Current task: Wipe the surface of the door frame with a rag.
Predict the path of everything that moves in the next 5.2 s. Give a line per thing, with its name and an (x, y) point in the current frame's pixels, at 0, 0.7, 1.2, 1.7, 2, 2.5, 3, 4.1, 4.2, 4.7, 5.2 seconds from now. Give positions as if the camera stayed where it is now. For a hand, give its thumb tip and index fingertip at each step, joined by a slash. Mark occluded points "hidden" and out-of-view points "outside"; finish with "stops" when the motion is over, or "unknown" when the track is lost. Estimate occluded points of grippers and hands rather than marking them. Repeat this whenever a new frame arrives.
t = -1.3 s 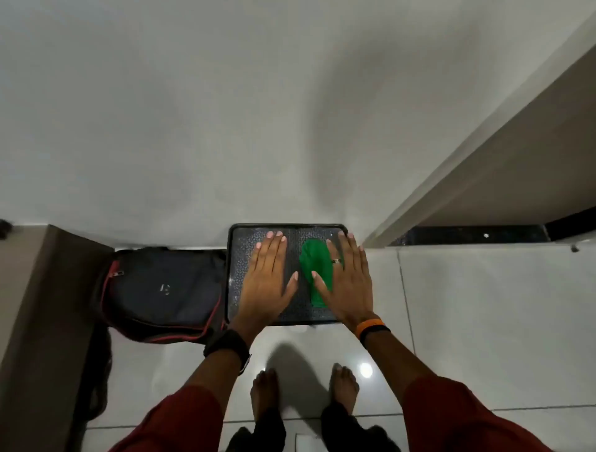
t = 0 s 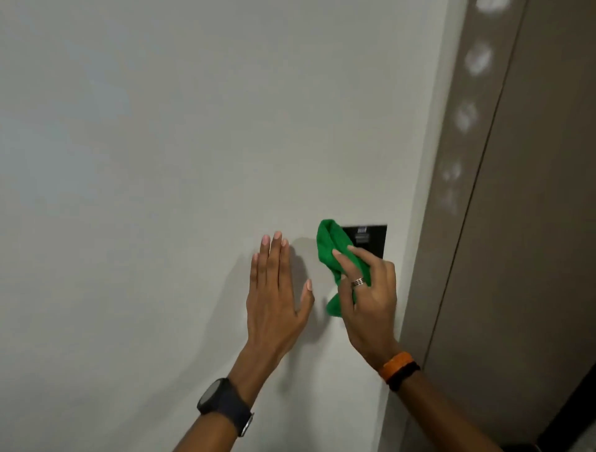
green rag: (341, 264) (485, 64) (502, 2) outside (481, 111) (475, 137) (466, 171) (462, 188) (481, 119) (464, 184) (498, 49)
left hand: (305, 277)/(278, 237) (387, 129)/(375, 77) (397, 103)/(384, 53) (397, 104)/(386, 55) (395, 122)/(387, 75) (398, 146)/(393, 99) (393, 142)/(390, 94) (393, 145)/(391, 96) (401, 133)/(399, 83) (385, 161)/(383, 114) (382, 128)/(376, 77)
right hand: (350, 271)/(343, 249) (421, 101)/(450, 44) (436, 31)/outside outside (426, 136)/(473, 72) (419, 156)/(465, 97) (415, 180)/(459, 135) (410, 200)/(451, 153) (424, 133)/(474, 74) (418, 191)/(459, 149) (441, 66)/outside

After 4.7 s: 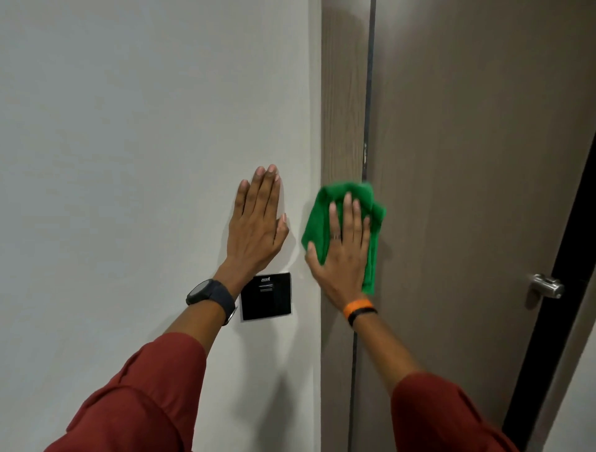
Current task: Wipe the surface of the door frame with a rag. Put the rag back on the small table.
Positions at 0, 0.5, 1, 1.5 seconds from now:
green rag: (344, 233) (347, 127) (344, 274) outside
left hand: (279, 212)/(270, 172) (270, 184)/(260, 142) (259, 275)/(252, 238) outside/(221, 441)
right hand: (313, 239)/(340, 201) (312, 135)/(345, 89) (332, 275)/(335, 256) outside/(287, 433)

